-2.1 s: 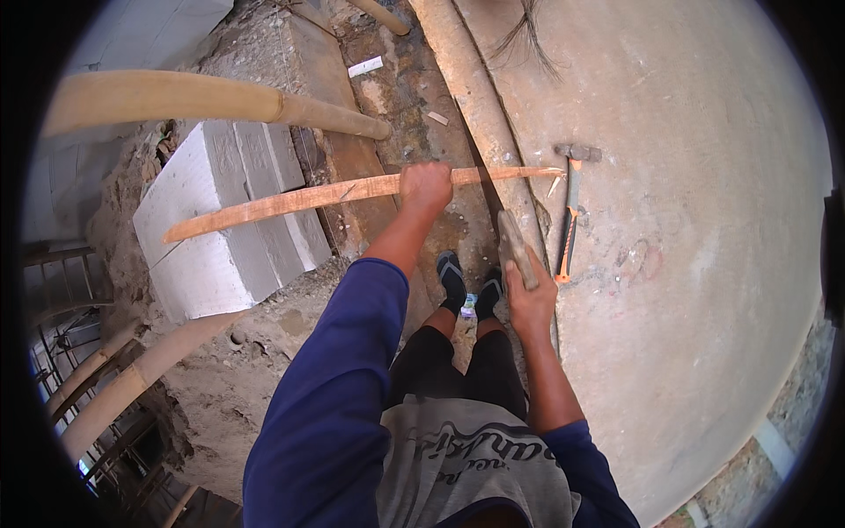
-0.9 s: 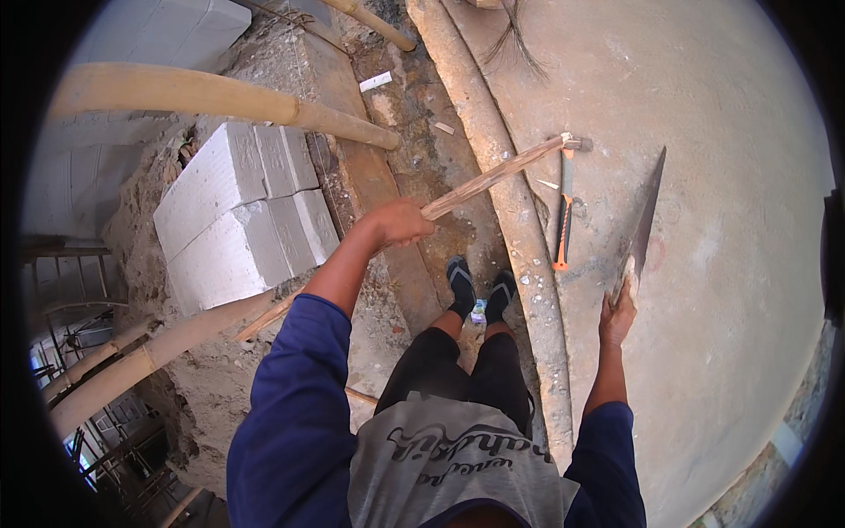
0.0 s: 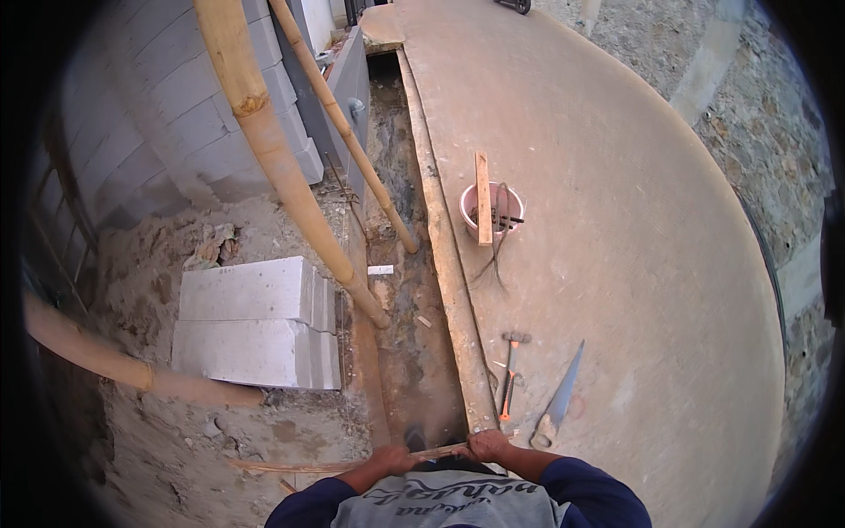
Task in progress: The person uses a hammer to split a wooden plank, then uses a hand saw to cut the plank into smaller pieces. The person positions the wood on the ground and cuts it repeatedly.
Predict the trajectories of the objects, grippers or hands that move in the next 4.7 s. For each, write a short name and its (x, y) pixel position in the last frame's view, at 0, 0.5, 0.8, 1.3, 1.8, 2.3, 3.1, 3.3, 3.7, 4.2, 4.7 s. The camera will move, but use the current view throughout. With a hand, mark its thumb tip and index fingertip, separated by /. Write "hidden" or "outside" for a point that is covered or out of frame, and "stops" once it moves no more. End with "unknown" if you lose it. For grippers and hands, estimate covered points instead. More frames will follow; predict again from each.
long wooden plank: (383, 462) (334, 440) (330, 478) (351, 483) (358, 497) (351, 504) (351, 385) (378, 322) (394, 308) (367, 247) (354, 236)
small broken piece of wood: hidden (442, 405) (359, 441) (283, 449) (283, 449) (283, 449) hidden hidden hidden hidden hidden
left hand: (423, 460)/(405, 459) (346, 413)/(337, 419) (344, 442)/(332, 448) (409, 456)/(392, 460) (439, 475)/(415, 473) (442, 471)/(419, 468) (370, 275)/(357, 282) (352, 172)/(352, 180) (365, 295)/(360, 292) (298, 290)/(302, 292) (297, 253)/(299, 259)
right hand: (455, 453)/(475, 447) (442, 395)/(453, 411) (379, 428)/(376, 408) (426, 442)/(436, 433) (456, 469)/(474, 468) (458, 465)/(466, 468) (382, 463)/(381, 435) (389, 431)/(394, 406) (435, 407)/(444, 403) (369, 283)/(378, 290) (354, 271)/(363, 273)

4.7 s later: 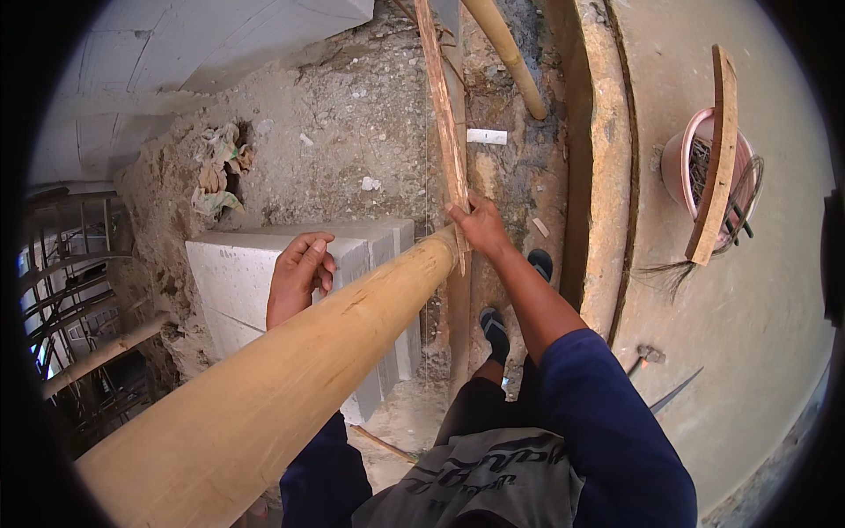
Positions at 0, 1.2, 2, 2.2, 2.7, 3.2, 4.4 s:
long wooden plank: (446, 125) (439, 146) (429, 138) (429, 136) (431, 131) (430, 139) (443, 158)
short wooden plank: (721, 156) (721, 156) (717, 157) (738, 177) (714, 293) (718, 311) (718, 311)
left hand: (322, 243)/(332, 242) (456, 182)/(450, 181) (451, 182)/(445, 178) (450, 184)/(443, 177) (448, 185)/(443, 179) (451, 187)/(445, 180) (464, 184)/(459, 177)
right hand: (448, 207)/(463, 196) (467, 253)/(480, 236) (690, 228)/(709, 227) (712, 246)/(727, 242) (682, 324)/(674, 321) (701, 175)/(704, 172) (463, 254)/(469, 248)

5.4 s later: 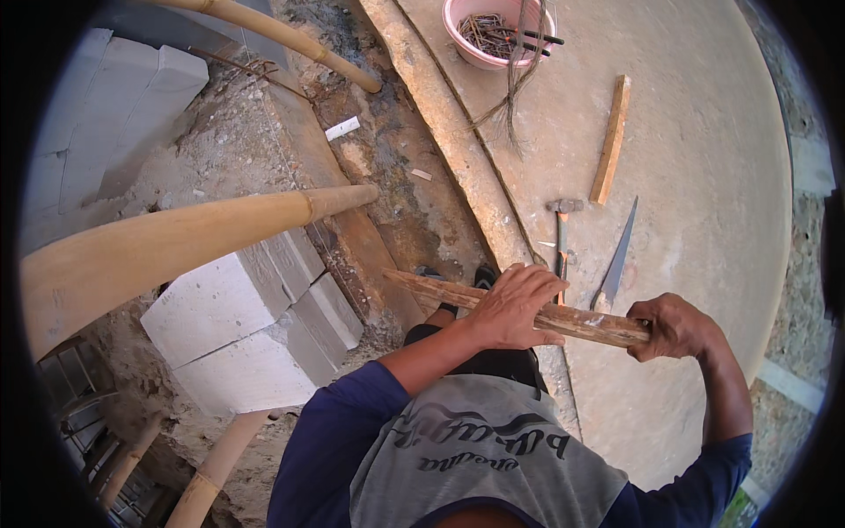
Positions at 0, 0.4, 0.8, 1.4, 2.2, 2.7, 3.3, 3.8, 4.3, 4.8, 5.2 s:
long wooden plank: (528, 313) (551, 292) (463, 261) (468, 246) (477, 238) (470, 243) (465, 248) (463, 252) (462, 252) (462, 252) (458, 262)
hammer with orange and grey handle: (561, 247) (561, 247) (561, 247) (561, 247) (564, 250) (572, 256) (571, 266) (566, 253) (598, 280) (581, 254) (568, 263)
metal nail: hidden hidden (580, 182) (526, 205) hidden hidden hidden (529, 198) stops
left hand: (552, 333)/(550, 288) (563, 298)/(549, 286) (502, 237)/(488, 227) (514, 216)/(511, 197) (515, 199)/(516, 197) (519, 203)/(525, 191) (521, 203)/(526, 191) (497, 236)/(486, 221) (491, 236)/(483, 227) (494, 235)/(486, 227) (490, 242)/(484, 233)
right hand: (639, 352)/(638, 330) (603, 272)/(596, 253) (578, 187)/(573, 185) (532, 210)/(529, 204) (558, 268)/(568, 260) (560, 269)/(559, 276) (547, 266)/(551, 273) (552, 268)/(557, 280) (556, 264)/(557, 275) (557, 262)/(558, 274) (553, 277)/(555, 288)

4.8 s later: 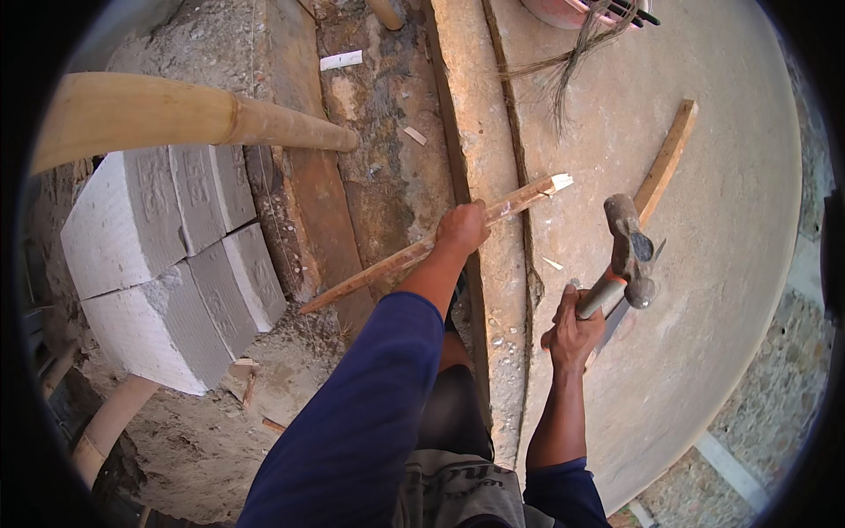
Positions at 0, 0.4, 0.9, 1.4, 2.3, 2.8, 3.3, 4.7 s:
long wooden plank: (436, 242) (427, 253) (433, 256) (430, 259) (434, 258) (431, 256) (416, 329) (284, 59)
hammer with orange and grey handle: (601, 293) (574, 297) (581, 291) (576, 279) (608, 305) (562, 278) (592, 340) (592, 340)
metal nail: (547, 195) (539, 198) (534, 209) (531, 207) (537, 207) hidden hidden hidden
left hand: (484, 231)/(476, 218) (477, 239)/(472, 225) (476, 244)/(469, 230) (474, 244)/(464, 231) (475, 241)/(470, 229) (477, 242)/(471, 228) (493, 329)/(486, 318) (265, 363)/(266, 349)
right hand: (568, 294)/(564, 311) (552, 311)/(549, 324) (558, 307)/(558, 322) (556, 294)/(557, 310) (568, 297)/(567, 313) (544, 294)/(547, 304) (606, 331)/(641, 296) (293, 119)/(321, 95)

